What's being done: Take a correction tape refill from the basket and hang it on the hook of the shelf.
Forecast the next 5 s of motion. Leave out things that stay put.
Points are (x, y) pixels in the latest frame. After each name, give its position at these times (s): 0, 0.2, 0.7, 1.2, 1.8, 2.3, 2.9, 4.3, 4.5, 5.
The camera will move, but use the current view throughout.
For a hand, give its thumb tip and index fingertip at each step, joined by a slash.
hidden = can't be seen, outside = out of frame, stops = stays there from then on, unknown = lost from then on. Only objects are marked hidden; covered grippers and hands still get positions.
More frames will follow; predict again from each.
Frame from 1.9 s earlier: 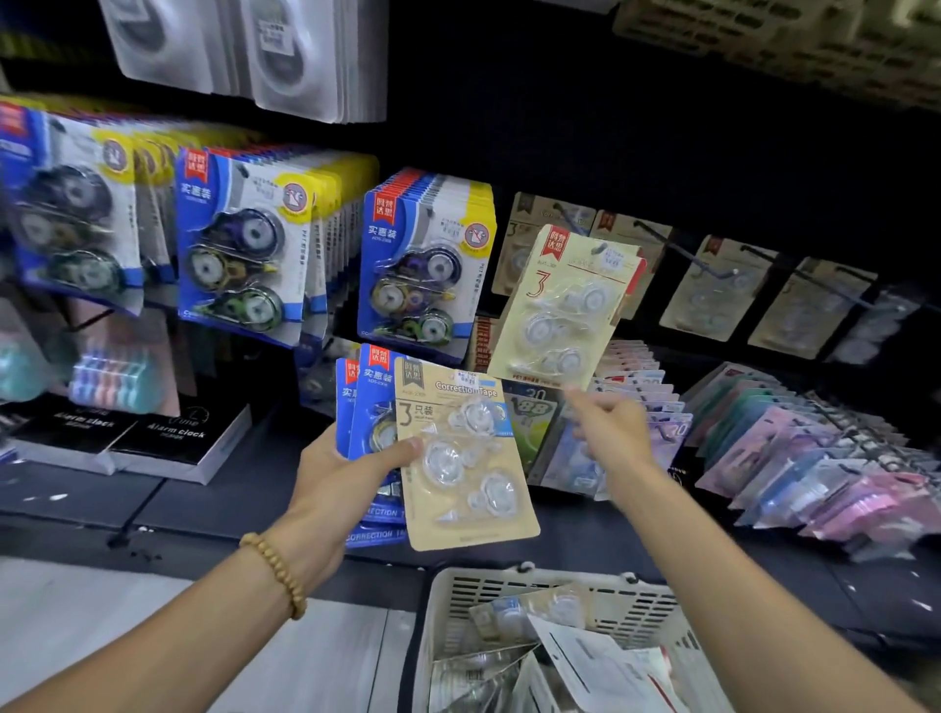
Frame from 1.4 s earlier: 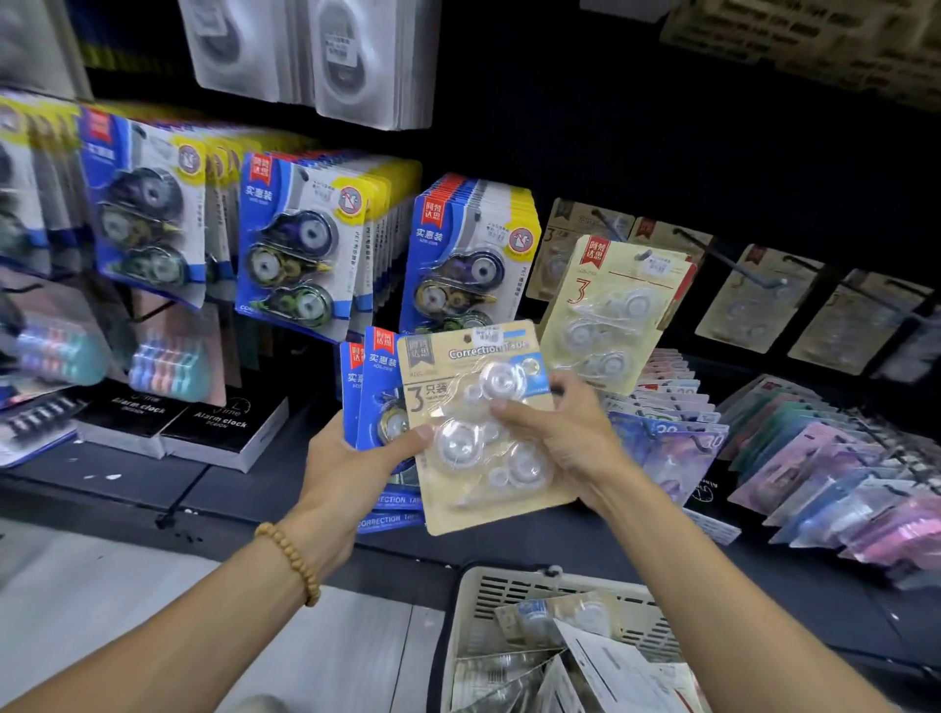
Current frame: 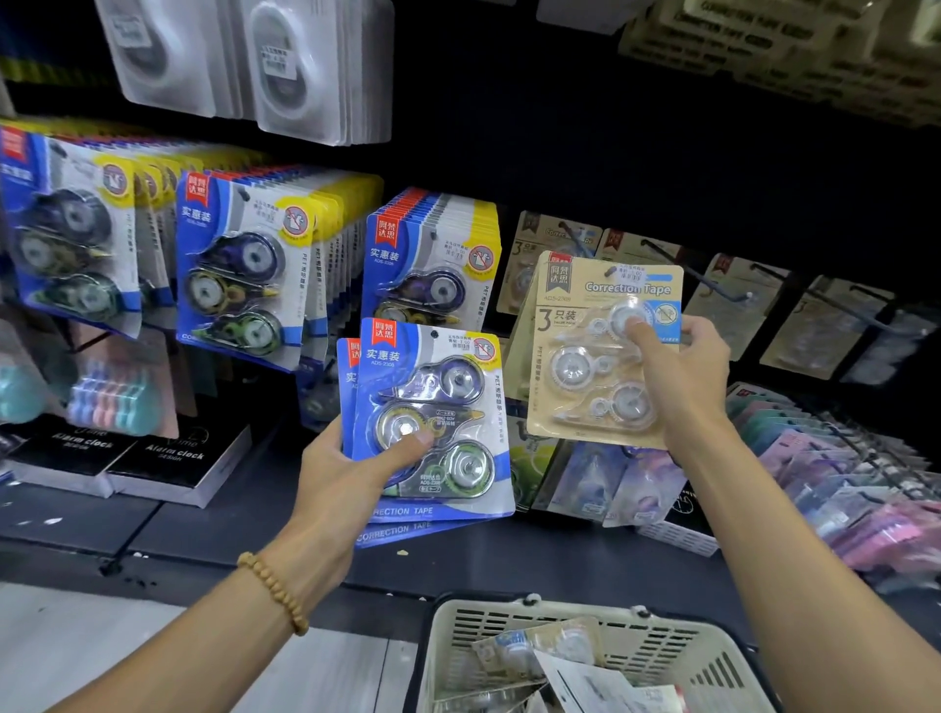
tan correction tape three-pack: (604, 350) (587, 336) (588, 325) stops
blue correction tape pack: (437, 419) (442, 420) (432, 418) (430, 300) (437, 317) (432, 321) (440, 310) hidden hidden hidden
blue correction tape pack: (351, 419) (360, 415) (343, 407) (305, 416) (265, 408) (272, 406) (327, 405) (436, 311) (433, 311) (420, 311)
left hand: (435, 438)/(414, 412) (444, 441)/(422, 414) (430, 449)/(407, 406) (288, 407)/(275, 392) (233, 401)/(222, 382) (239, 396)/(229, 384) (294, 397)/(294, 377) (323, 452)/(328, 442) (331, 457)/(338, 449) (447, 529)/(452, 524)
right hand: (633, 313)/(653, 317) (610, 313)/(617, 329) (451, 412)/(479, 392) (447, 267)/(483, 254) (456, 280)/(481, 277) (452, 282)/(474, 284) (442, 289)/(480, 299) (444, 278)/(471, 292) (452, 285)/(474, 301) (592, 451)/(596, 450)

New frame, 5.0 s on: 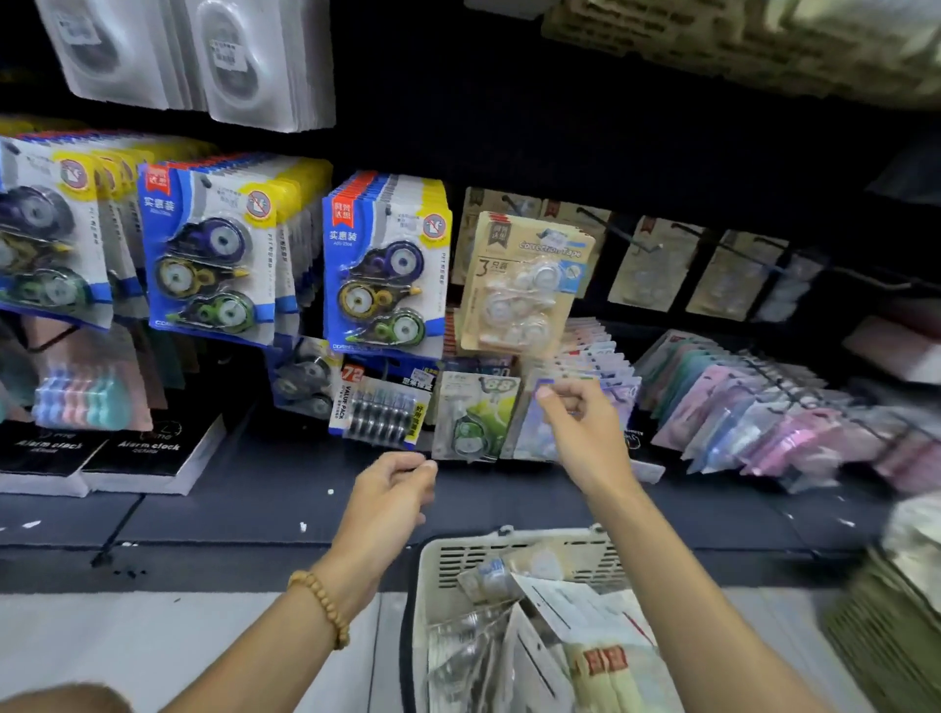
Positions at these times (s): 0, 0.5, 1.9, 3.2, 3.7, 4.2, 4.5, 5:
pale yellow correction tape three-pack: (581, 615) (581, 615) (588, 616) (625, 524) (576, 489) (606, 483) (570, 465) (622, 398)
pale yellow correction tape three-pack: hidden hidden hidden (695, 596) (558, 552) (505, 507) (502, 506) (535, 499)
pale yellow correction tape three-pack: hidden hidden (507, 580) (476, 549) (470, 526) (437, 524) (433, 517) (450, 519)
left hand: (426, 462)/(430, 459) (546, 632)/(538, 618) (513, 613)/(491, 573) (491, 541)/(461, 522) (493, 511)/(467, 496) (466, 507)/(441, 492) (462, 498)/(434, 485) (473, 502)/(450, 486)
right hand: (542, 386)/(546, 386) (642, 638)/(649, 635) (586, 616)/(608, 601) (703, 517)/(697, 506) (641, 523)/(631, 521) (695, 486)/(698, 478) (655, 528)/(629, 470) (687, 363)/(684, 359)

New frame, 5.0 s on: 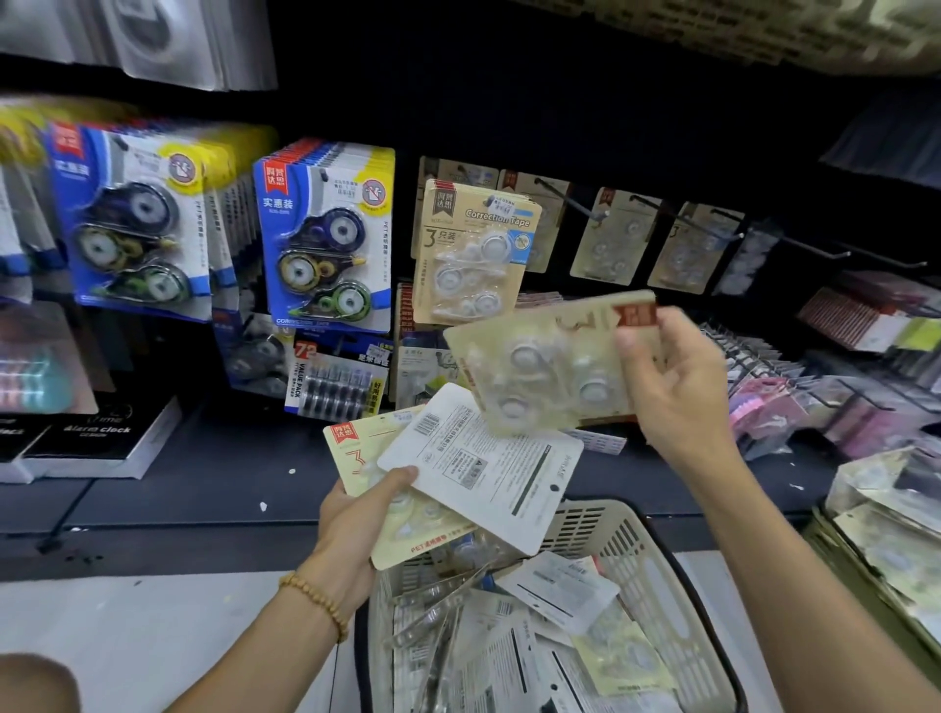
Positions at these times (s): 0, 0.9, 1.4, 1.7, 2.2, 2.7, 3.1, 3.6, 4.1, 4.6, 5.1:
pale yellow correction tape three-pack: (556, 363) (476, 292) (470, 259) (466, 260) (472, 255) (472, 255) (472, 255) hidden hidden hidden hidden
pale yellow correction tape three-pack: (482, 468) (440, 407) (429, 389) (437, 389) (459, 394) (515, 387) (550, 325) (462, 243) (460, 251) (433, 228) (433, 228)
pale yellow correction tape three-pack: (397, 490) (375, 457) (376, 451) (383, 453) (387, 448) (427, 441) (424, 430) (420, 416) (441, 410) (439, 423) (471, 350)
left hand: (419, 472)/(399, 458) (395, 439)/(373, 425) (394, 439)/(372, 422) (403, 438)/(378, 422) (410, 432)/(393, 426) (430, 409)/(421, 421) (436, 421)/(410, 403) (430, 412)/(407, 394) (449, 412)/(427, 385) (448, 432)/(427, 405) (440, 390)/(422, 362)
right hand: (618, 327)/(613, 322) (504, 231)/(488, 220) (489, 193)/(483, 190) (499, 200)/(485, 190) (534, 297)/(525, 301) (570, 393)/(553, 386) (575, 276)/(564, 287) (507, 193)/(497, 193) (490, 195)/(511, 201) (478, 327)/(489, 340) (518, 280)/(515, 289)

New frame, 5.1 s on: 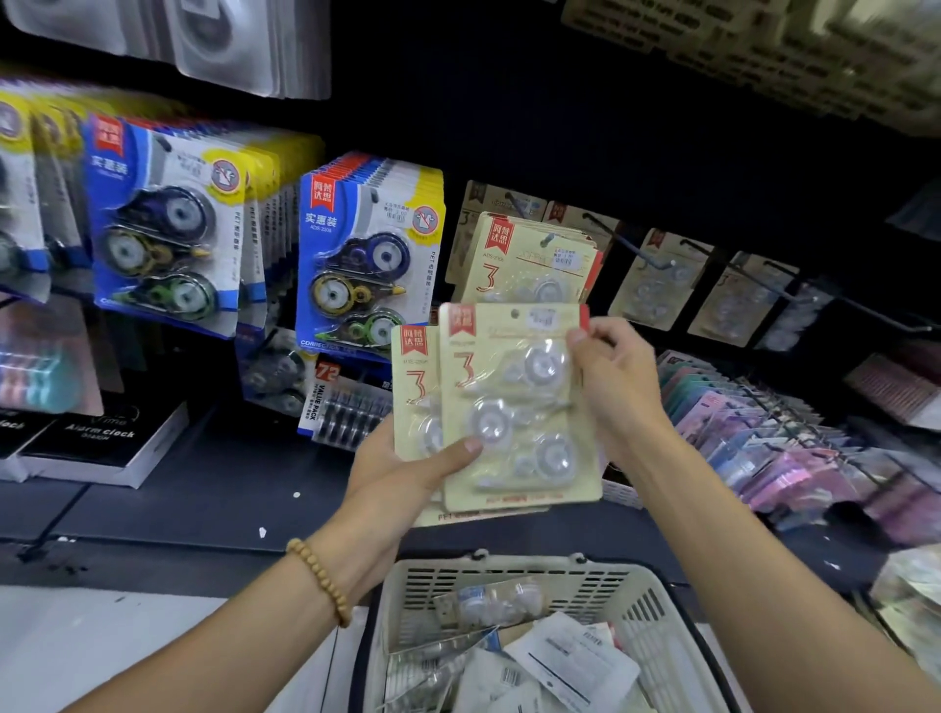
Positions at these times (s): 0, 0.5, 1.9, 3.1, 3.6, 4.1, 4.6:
pale yellow correction tape three-pack: (519, 406) (539, 315) (508, 283) hidden hidden hidden hidden
pale yellow correction tape three-pack: (422, 422) (428, 446) (489, 444) (525, 303) (512, 297) stops
left hand: (480, 448)/(460, 410) (434, 452)/(416, 419) (478, 452)/(477, 418) (471, 448)/(466, 442) (493, 483)/(485, 477) (527, 641)/(530, 638) outside/(509, 653)
right hand: (573, 329)/(569, 338) (609, 259)/(603, 263) (525, 366)/(521, 379) (560, 258)/(572, 261) (574, 302)/(578, 303) (605, 589)/(601, 595) outside/(568, 647)

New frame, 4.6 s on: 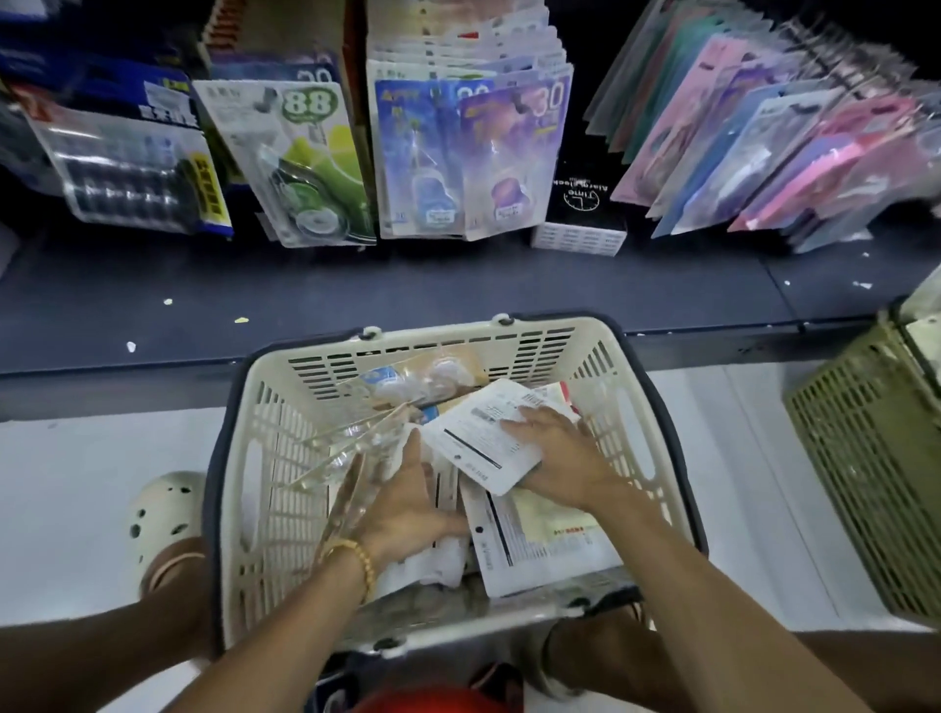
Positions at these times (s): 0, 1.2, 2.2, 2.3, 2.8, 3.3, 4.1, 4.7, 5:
pale yellow correction tape three-pack: (556, 507) (556, 507) (510, 482) (508, 484) (533, 456) (502, 407) (262, 73) outside outside
pale yellow correction tape three-pack: (493, 434) hidden hidden hidden (452, 412) (377, 299) (20, 86) (2, 149) (4, 182)
pale yellow correction tape three-pack: (422, 507) (621, 390) (355, 466) (350, 466) (333, 449) (331, 434) (61, 258) outside outside
tan correction tape three-pack: hidden (508, 341) (314, 365) (311, 364) hidden hidden hidden hidden hidden
left hand: (477, 521)/(423, 428) (558, 359)/(544, 353) (366, 452)/(331, 406) (360, 449)/(326, 403) (342, 415)/(299, 383) (376, 338)/(335, 316) (129, 114)/(94, 102) (65, 157)/(11, 144) (54, 187)/(43, 175)
right hand: (499, 482)/(502, 413) (655, 324)/(625, 337) (484, 463)/(515, 401) (480, 469)/(516, 413) (535, 426)/(537, 393) (545, 345)/(536, 296) outside outside outside

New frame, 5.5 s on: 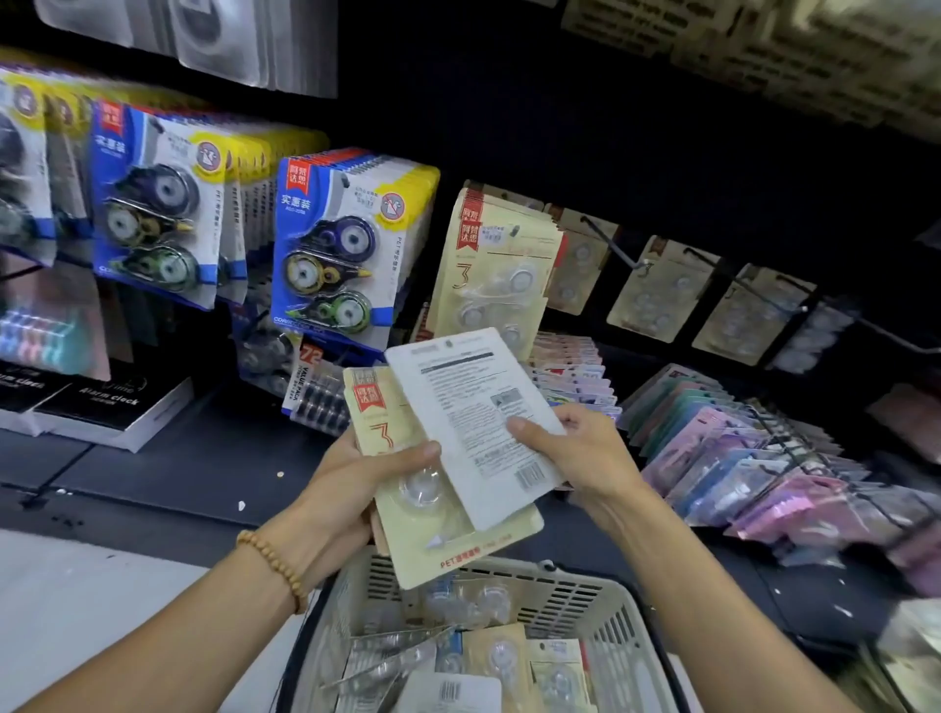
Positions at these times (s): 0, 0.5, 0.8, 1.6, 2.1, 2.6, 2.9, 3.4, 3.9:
pale yellow correction tape three-pack: (476, 423) (490, 429) (506, 427) (512, 304) (489, 281) (498, 268) (498, 268) hidden hidden
pale yellow correction tape three-pack: (429, 485) (446, 475) (439, 482) (415, 457) (394, 459) (461, 441) (492, 430) (511, 299) (505, 294)
tan correction tape three-pack: hidden hidden hidden (368, 355) (358, 351) (429, 336) (413, 398) (405, 422) (374, 424)
left hand: (439, 459)/(433, 425) (463, 428)/(450, 422) (457, 440)/(443, 420) (424, 426)/(404, 406) (398, 430)/(381, 415) (466, 419)/(454, 398) (461, 412)/(456, 398) (397, 414)/(394, 398) (366, 422)/(364, 404)
right hand: (505, 425)/(527, 429) (494, 466)/(493, 435) (486, 463)/(469, 452) (531, 273)/(564, 265) (514, 271)/(525, 290) (496, 369)/(502, 383) (502, 403)/(530, 380) (529, 261)/(562, 245) (529, 267)/(554, 272)

